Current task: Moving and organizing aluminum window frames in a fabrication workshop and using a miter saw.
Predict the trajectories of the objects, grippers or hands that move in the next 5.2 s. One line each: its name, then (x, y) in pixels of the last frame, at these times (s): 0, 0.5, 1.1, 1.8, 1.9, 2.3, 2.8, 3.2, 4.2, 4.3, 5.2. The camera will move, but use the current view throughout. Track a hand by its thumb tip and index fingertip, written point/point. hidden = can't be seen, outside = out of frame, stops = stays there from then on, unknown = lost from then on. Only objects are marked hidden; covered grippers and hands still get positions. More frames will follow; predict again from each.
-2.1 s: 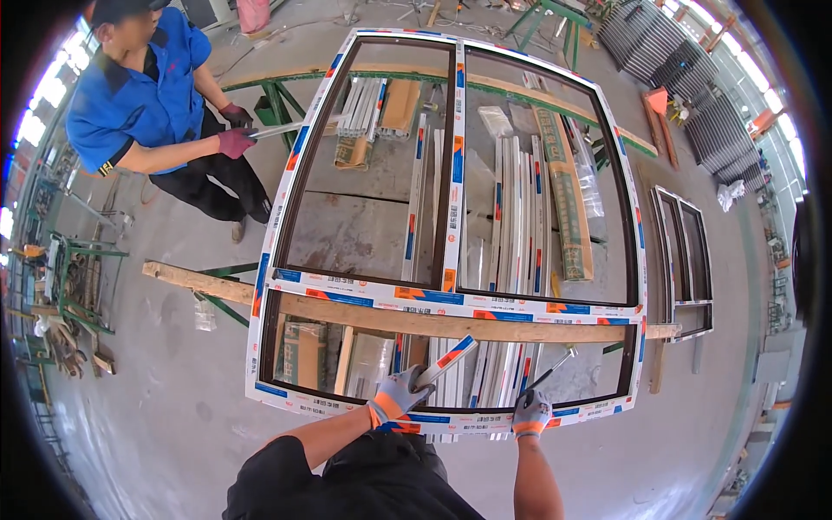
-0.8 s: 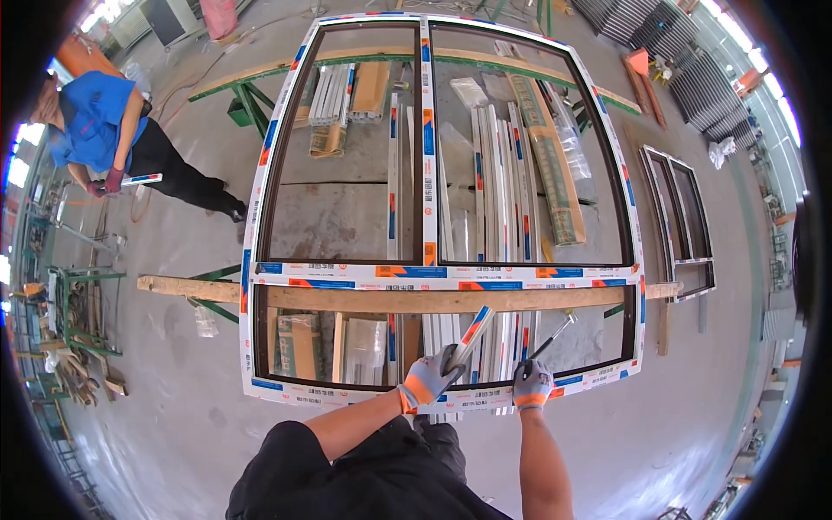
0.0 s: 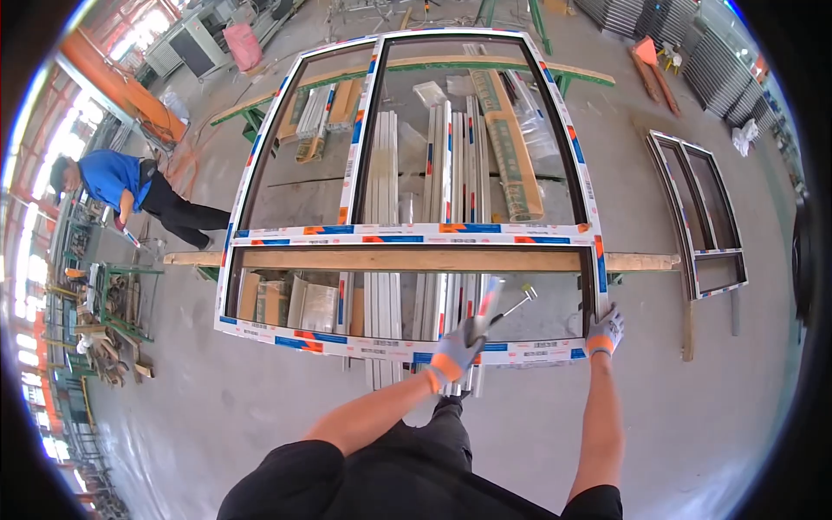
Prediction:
short white glazing bead with blue-orange film: (482, 312) (578, 278) (592, 267) (596, 270) (596, 270) (591, 290) (591, 290) (591, 290) hidden hidden hidden
left hand: (483, 339)/(473, 322) (573, 313)/(576, 302) (599, 277)/(590, 280) (598, 270)/(594, 274) (600, 271)/(596, 275) (570, 283)/(567, 282) (350, 403)/(347, 392) (210, 358)/(208, 350) (223, 225)/(209, 211) stops
right hand: (599, 311)/(616, 305) (613, 309)/(613, 305) (607, 296)/(606, 300) (597, 298)/(608, 292) (596, 298)/(608, 290) (604, 298)/(602, 299) (591, 325)/(601, 316) (364, 345)/(373, 339) (278, 150)/(284, 137) (280, 142)/(284, 129) (285, 141)/(295, 130)

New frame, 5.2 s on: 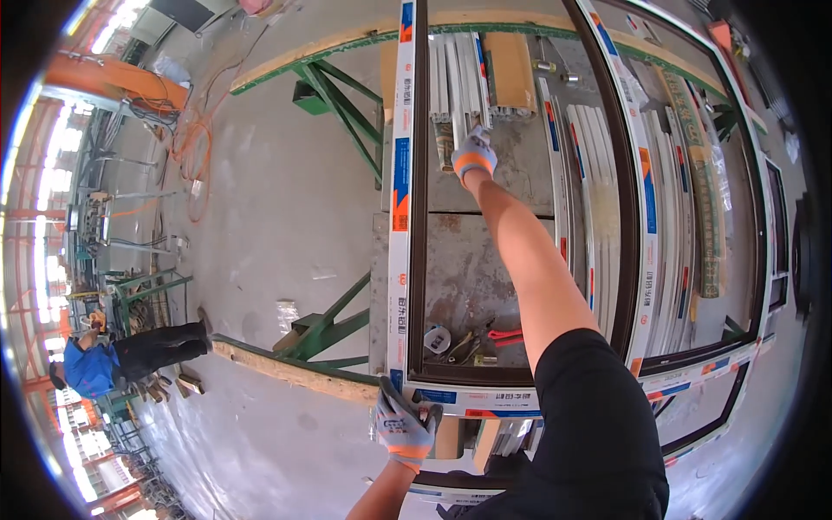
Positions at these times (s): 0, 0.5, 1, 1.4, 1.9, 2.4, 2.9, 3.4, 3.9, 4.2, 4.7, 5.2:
white glazing bead with printed film: (480, 84) (454, 118) (511, 198) (556, 398) (622, 446) (593, 412) (593, 403) (594, 408) (560, 423) (514, 424) (496, 411) (498, 403)
left hand: (440, 405)/(383, 380) (435, 419)/(379, 395) (440, 422)/(384, 399) (450, 447)/(413, 432) (536, 420)/(547, 397) (491, 382)/(490, 369) (488, 378)/(486, 369) (495, 382)/(493, 370) (488, 395)/(484, 384) (490, 403)/(478, 391) (479, 398)/(468, 385) (481, 399)/(469, 384)
right hand: (456, 151)/(475, 131) (466, 159)/(476, 165) (505, 230)/(522, 235) (532, 427)/(533, 425) (584, 435)/(613, 408) (588, 387)/(594, 376) (589, 381)/(592, 375) (591, 383)/(595, 377) (580, 387)/(585, 383) (582, 391)/(588, 381) (563, 395)/(562, 383) (565, 388)/(567, 373)

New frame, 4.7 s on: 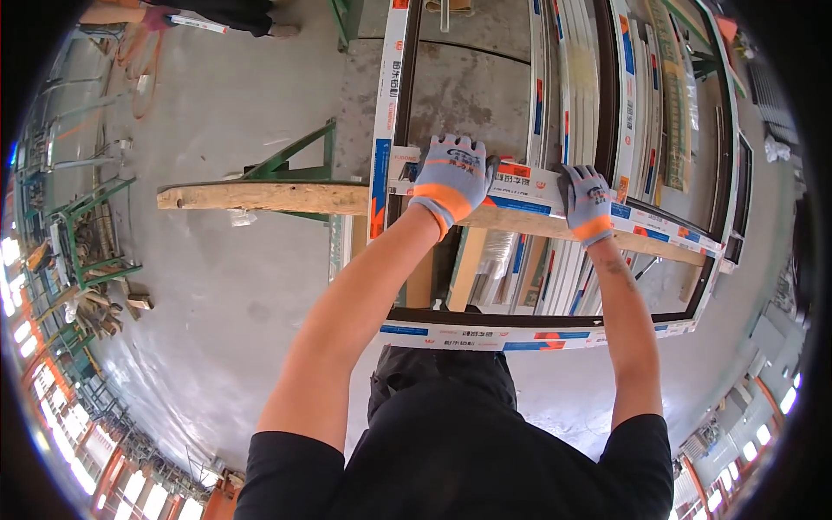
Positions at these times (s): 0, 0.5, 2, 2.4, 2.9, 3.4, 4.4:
white glazing bead with printed film: (510, 177) (513, 177) (511, 176) (505, 168) (495, 101) outside outside
left hand: (487, 165)/(471, 154) (489, 166)/(472, 153) (511, 178)/(497, 155) (513, 175)/(499, 148) (532, 167)/(529, 120) (517, 166)/(510, 136) (522, 154)/(514, 127)
right hand: (572, 179)/(569, 167) (571, 178)/(569, 164) (575, 181)/(580, 175) (573, 174)/(572, 172) (572, 119)/(569, 132) (495, 21)/(498, 25) outside

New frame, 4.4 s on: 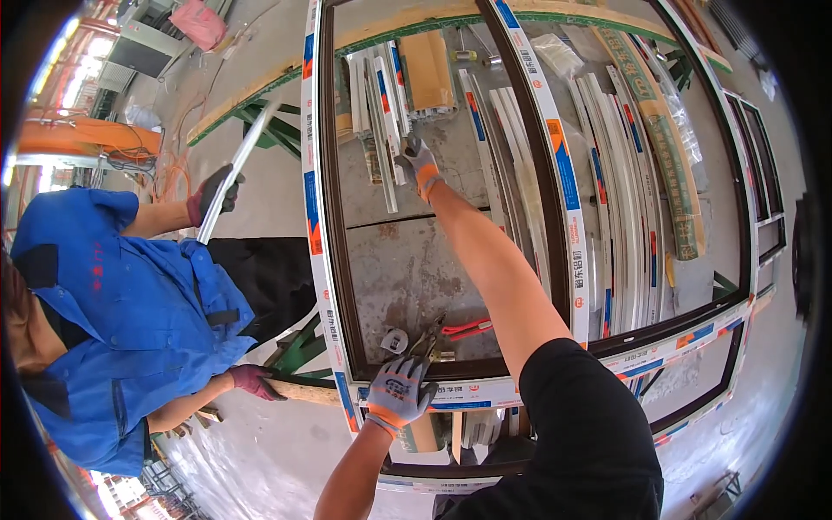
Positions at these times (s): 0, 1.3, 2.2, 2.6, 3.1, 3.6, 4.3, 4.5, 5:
white glazing bead with printed film: (389, 110) (405, 96) (405, 96) (405, 96) (405, 96) hidden hidden hidden hidden
white glazing bead with blue-printed film: (237, 166) (237, 166) (237, 166) (237, 166) (237, 166) (462, 342) (453, 361) (443, 358) (455, 352)
left hand: (429, 386)/(421, 362) (429, 398)/(418, 379) (449, 428)/(427, 411) (464, 454)/(451, 441) (488, 455)/(478, 448) (498, 394)/(491, 373) (500, 409)/(488, 391) (497, 406)/(483, 388) (496, 400)/(487, 381)
right hand: (392, 154)/(398, 135) (467, 278)/(471, 269) (564, 400)/(574, 382) (569, 391)/(579, 374) (610, 367)/(616, 356) (550, 405)/(566, 381) (542, 403)/(547, 389) (533, 399)/(537, 383) (525, 392)/(532, 378)

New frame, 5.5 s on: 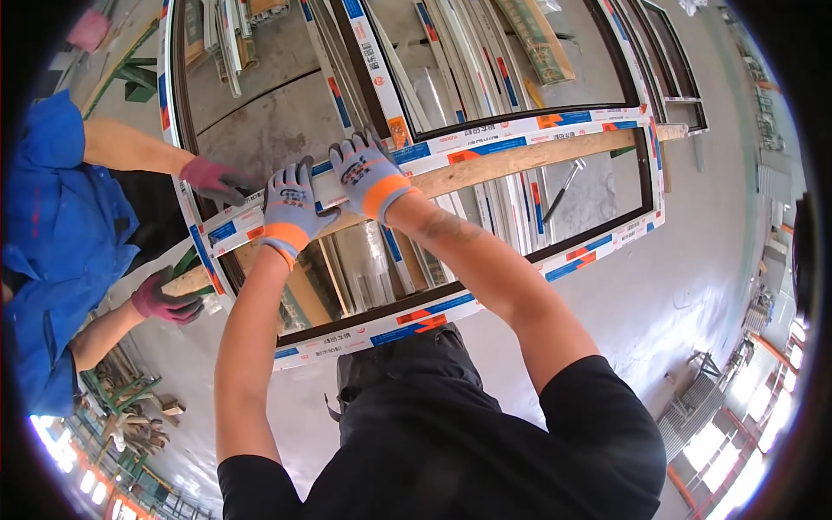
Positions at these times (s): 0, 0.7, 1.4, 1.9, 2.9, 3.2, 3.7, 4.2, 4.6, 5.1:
white glazing bead with blue-printed film: (286, 203) (296, 200) (269, 199) stops
left hand: (331, 209)/(305, 160) (329, 218)/(308, 190) (240, 319)/(218, 312) (241, 319)/(231, 311) (242, 289)/(223, 283) (233, 291)/(217, 287) (236, 287)/(218, 286) (235, 277)/(217, 282) (237, 279)/(222, 282) (211, 275)/(194, 275)
right hand: (341, 196)/(339, 150) (347, 206)/(340, 169) (323, 400)/(310, 396) (299, 332)/(301, 326) (278, 264)/(285, 245) (294, 316)/(303, 303) (315, 341)/(327, 336) (327, 345)/(336, 339) (334, 341)/(341, 335) (329, 346)/(332, 341)

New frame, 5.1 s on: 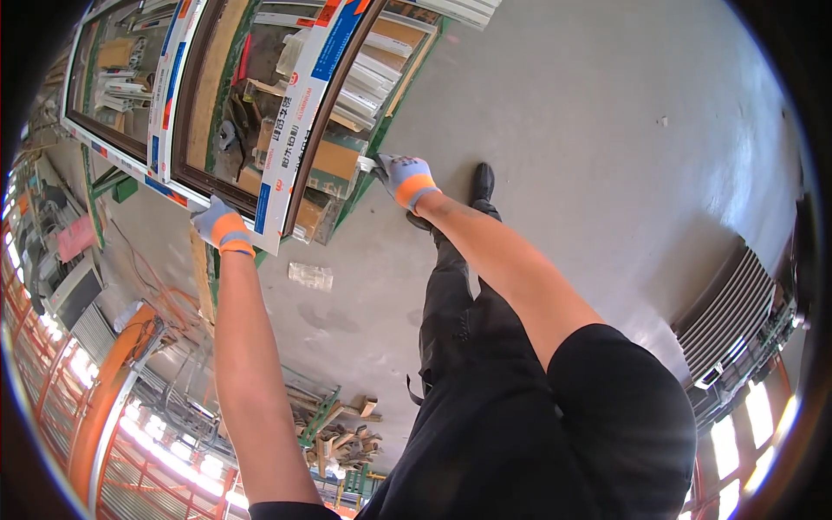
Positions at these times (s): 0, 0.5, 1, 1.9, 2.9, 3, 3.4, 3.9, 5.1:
short white glazing bead with orange-marked film: (365, 164) (386, 165) (392, 174) (327, 148) (211, 186) (216, 191) (215, 188) (217, 177) (223, 191)
left hand: (224, 196)/(211, 208) (233, 184)/(219, 204) (229, 187)/(217, 204) (219, 198)/(215, 213) (183, 176)/(182, 186) (183, 176)/(182, 187) (187, 181)/(187, 194) (187, 177)/(186, 192) (190, 171)/(174, 198)
right hand: (378, 170)/(384, 165) (400, 169)/(400, 161) (413, 190)/(413, 175) (364, 218)/(359, 179) (226, 208)/(237, 184) (225, 209)/(237, 184) (229, 202)/(240, 183) (231, 188)/(245, 170) (231, 164)/(239, 175)

